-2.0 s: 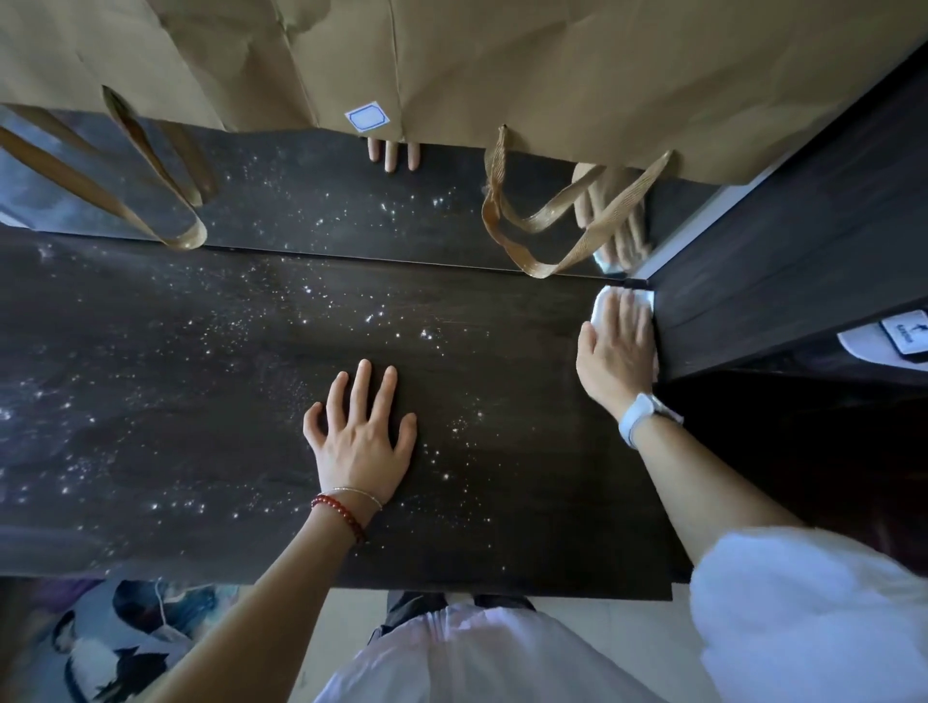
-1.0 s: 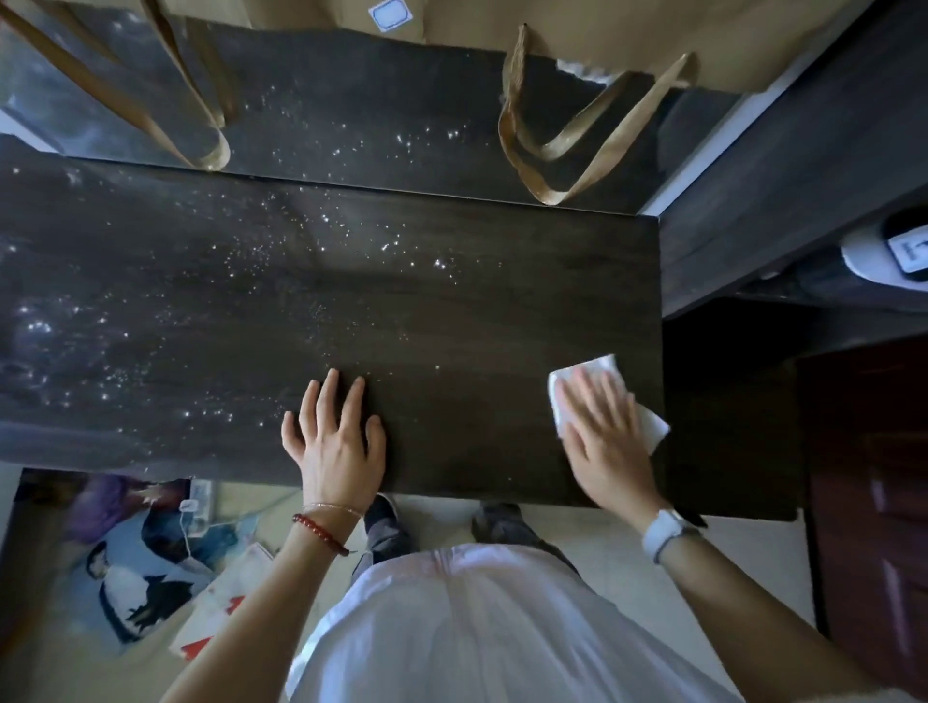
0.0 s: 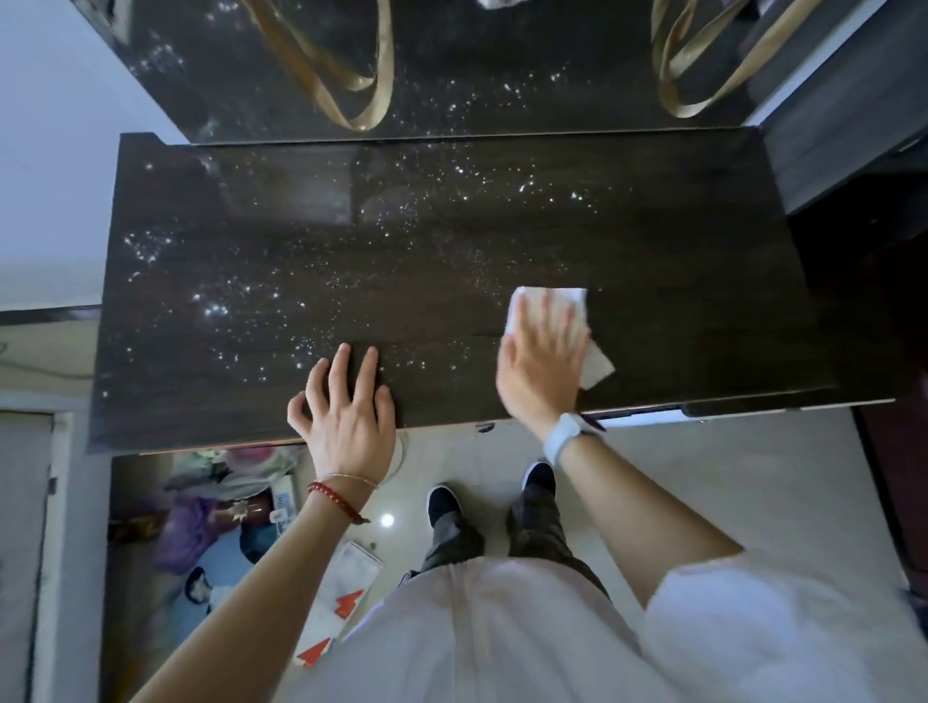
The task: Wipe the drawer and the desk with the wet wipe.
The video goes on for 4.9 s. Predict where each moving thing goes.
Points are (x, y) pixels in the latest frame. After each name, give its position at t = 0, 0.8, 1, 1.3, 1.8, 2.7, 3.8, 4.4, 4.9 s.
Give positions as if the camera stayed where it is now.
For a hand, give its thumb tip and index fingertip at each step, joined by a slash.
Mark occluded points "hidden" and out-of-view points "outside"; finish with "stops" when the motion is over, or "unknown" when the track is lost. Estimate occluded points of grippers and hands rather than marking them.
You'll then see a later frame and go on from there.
white wet wipe: (555, 330) (471, 305) (645, 263) (544, 213) (613, 217) (469, 187) (419, 203) (412, 244) (548, 278)
left hand: (381, 388)/(369, 355) (356, 322)/(334, 280) (411, 293)/(388, 254) (418, 281)/(392, 252) (415, 276)/(392, 255) (322, 213)/(317, 188) (243, 224)/(237, 202) (242, 237)/(234, 211) (240, 360)/(231, 335)
right hand: (513, 336)/(527, 296) (446, 338)/(422, 300) (604, 263)/(607, 243) (508, 227)/(510, 192) (578, 219)/(580, 190) (441, 209)/(432, 183) (375, 208)/(391, 182) (370, 274)/(369, 243) (507, 268)/(521, 239)

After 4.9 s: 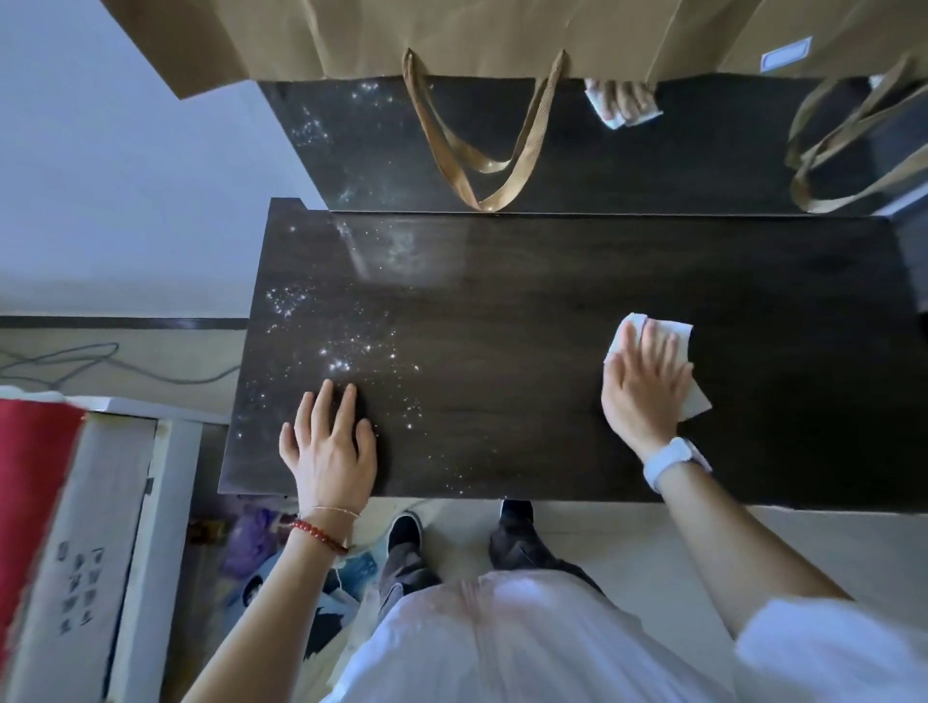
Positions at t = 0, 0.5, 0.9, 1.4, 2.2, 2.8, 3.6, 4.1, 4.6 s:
white wet wipe: (657, 362) (554, 459) (354, 477) (304, 432) (326, 444) (338, 383) (449, 267) (399, 247) (289, 268)
left hand: (362, 419)/(350, 390) (323, 443)/(328, 401) (270, 455)/(265, 410) (227, 435)/(229, 396) (231, 449)/(230, 414) (250, 415)/(236, 374) (252, 374)/(245, 359) stops
right hand: (616, 350)/(629, 319) (517, 456)/(535, 424) (312, 505)/(318, 458) (253, 456)/(275, 407) (299, 478)/(294, 437) (311, 414)/(304, 375) (416, 268)/(432, 231) (367, 259)/(373, 220) (273, 296)/(252, 261)

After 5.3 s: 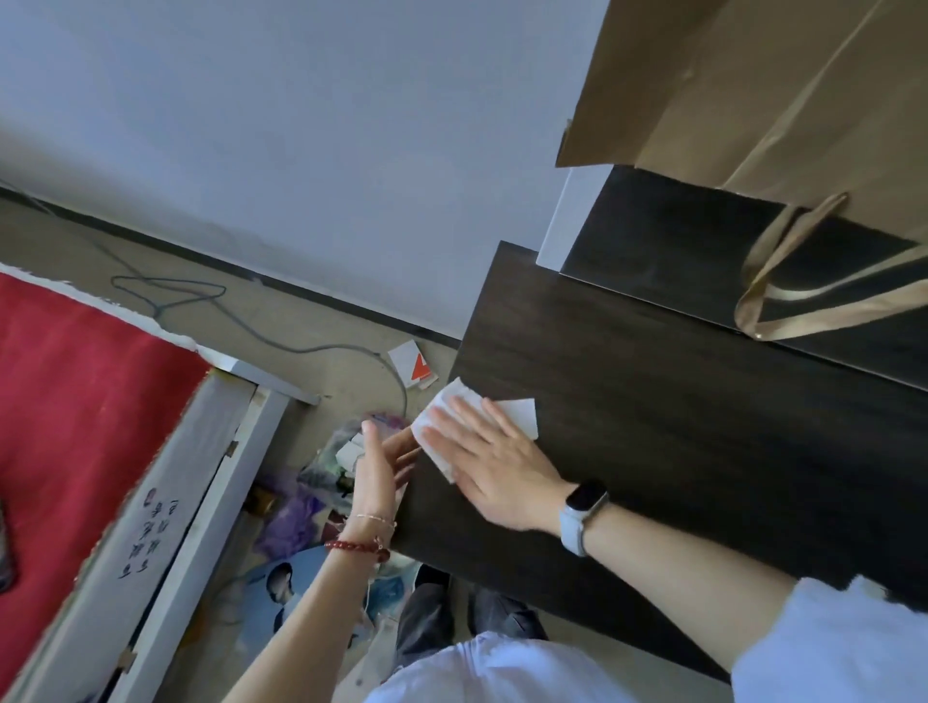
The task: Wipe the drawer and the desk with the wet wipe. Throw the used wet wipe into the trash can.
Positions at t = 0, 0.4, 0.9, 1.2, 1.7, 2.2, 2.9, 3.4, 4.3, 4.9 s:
white wet wipe: (468, 423) (473, 499) (496, 502) (462, 487) (439, 483) (548, 516) (856, 634) (636, 602) outside outside
left hand: (374, 418)/(428, 422) (416, 452)/(426, 442) (527, 528)/(529, 476) (499, 508)/(495, 453) (479, 503)/(465, 442) (582, 554)/(578, 492) outside/(878, 652) (667, 651)/(650, 606) outside outside
right hand: (457, 464)/(427, 418) (482, 508)/(454, 480) (628, 512)/(629, 471) (627, 521)/(628, 477) (641, 528)/(656, 484) (718, 623)/(742, 585) outside outside outside unknown

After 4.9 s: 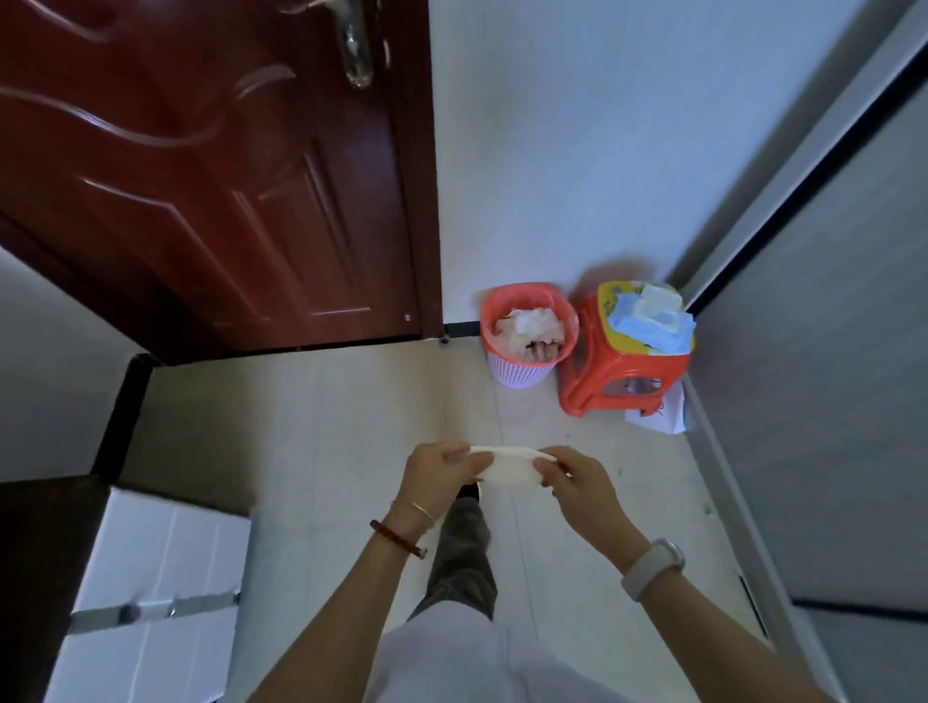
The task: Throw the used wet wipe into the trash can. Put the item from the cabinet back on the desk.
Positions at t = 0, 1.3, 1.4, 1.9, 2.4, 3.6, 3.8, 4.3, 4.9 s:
left hand: (485, 456)/(477, 462) (369, 259)/(341, 258) (320, 279)/(291, 284) outside outside outside outside outside outside
right hand: (536, 459)/(530, 465) (410, 217)/(394, 229) (359, 231)/(343, 239) outside outside outside outside outside outside

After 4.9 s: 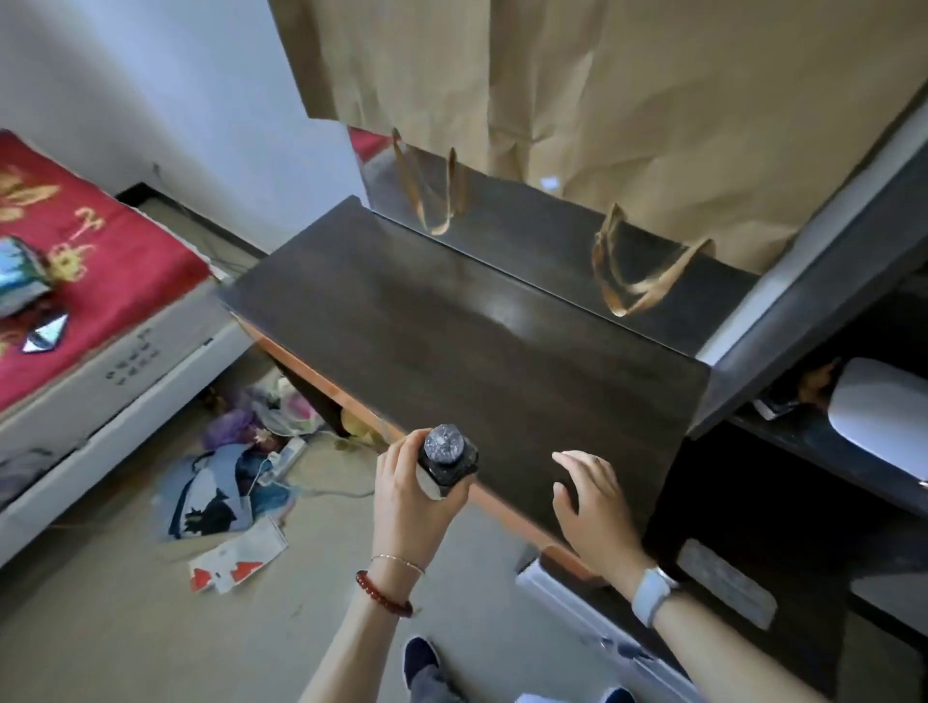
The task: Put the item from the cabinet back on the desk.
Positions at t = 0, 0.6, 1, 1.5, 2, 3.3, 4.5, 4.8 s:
black ink bottle: (447, 458) (264, 340) (305, 264) (351, 221) (364, 213) hidden hidden hidden
white-lidded storage box: (887, 416) (887, 416) (887, 416) (887, 416) (887, 416) (887, 416) (921, 444) (921, 446)
left hand: (468, 475)/(436, 431) (281, 351)/(252, 320) (314, 273)/(300, 251) (347, 232)/(353, 210) (355, 224)/(361, 200) (725, 543)/(766, 518) (891, 509)/(910, 440) (872, 482)/(834, 405)
right hand: (560, 482)/(553, 461) (377, 350)/(386, 336) (358, 307)/(378, 276) (361, 316)/(381, 283) (360, 316)/(381, 282) (761, 661)/(796, 647) outside outside

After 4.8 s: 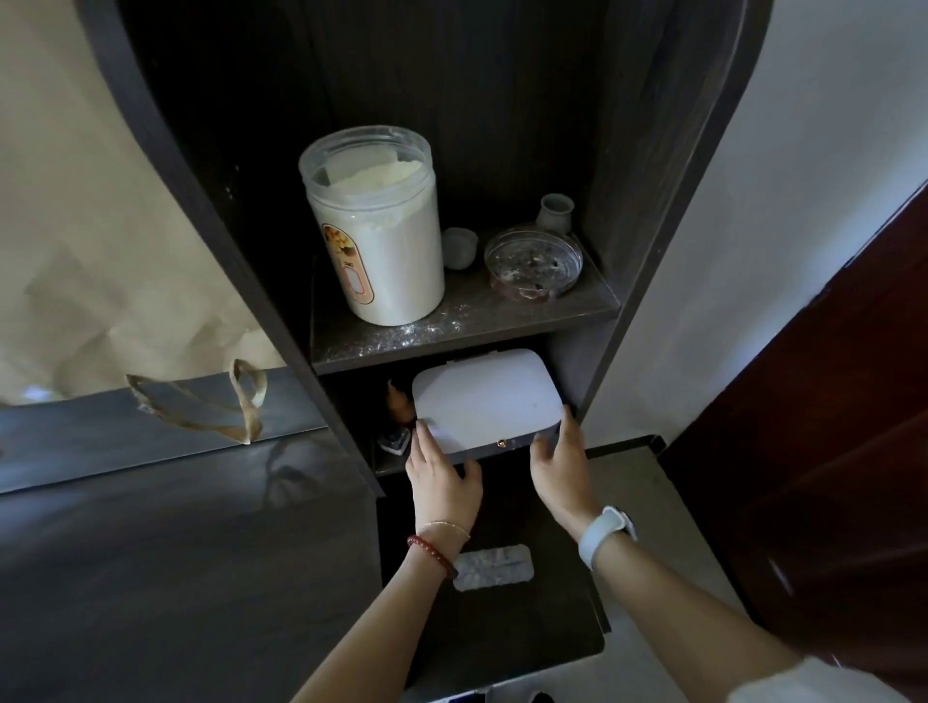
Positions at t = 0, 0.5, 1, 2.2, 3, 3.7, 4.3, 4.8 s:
white-lidded storage box: (487, 401) (510, 444) (443, 554) (63, 602) (56, 607) stops
small brown gourd: (399, 403) (399, 403) (399, 403) hidden (399, 405) (495, 472) (289, 492) (315, 442)
small black and silver trinket: (394, 441) (394, 441) (394, 441) (394, 441) (394, 441) (429, 462) (251, 507) (301, 454)
left hand: (471, 458)/(421, 418) (473, 468)/(434, 446) (403, 598)/(359, 558) outside (377, 497)/(390, 467) (428, 489)/(441, 461) (270, 506)/(258, 496) (308, 464)/(301, 438)
right hand: (537, 433)/(563, 402) (558, 447)/(562, 455) (494, 569)/(510, 527) (140, 613)/(164, 575) (395, 400)/(405, 391) (494, 470)/(495, 453) (298, 498)/(307, 476) (327, 443)/(336, 430)

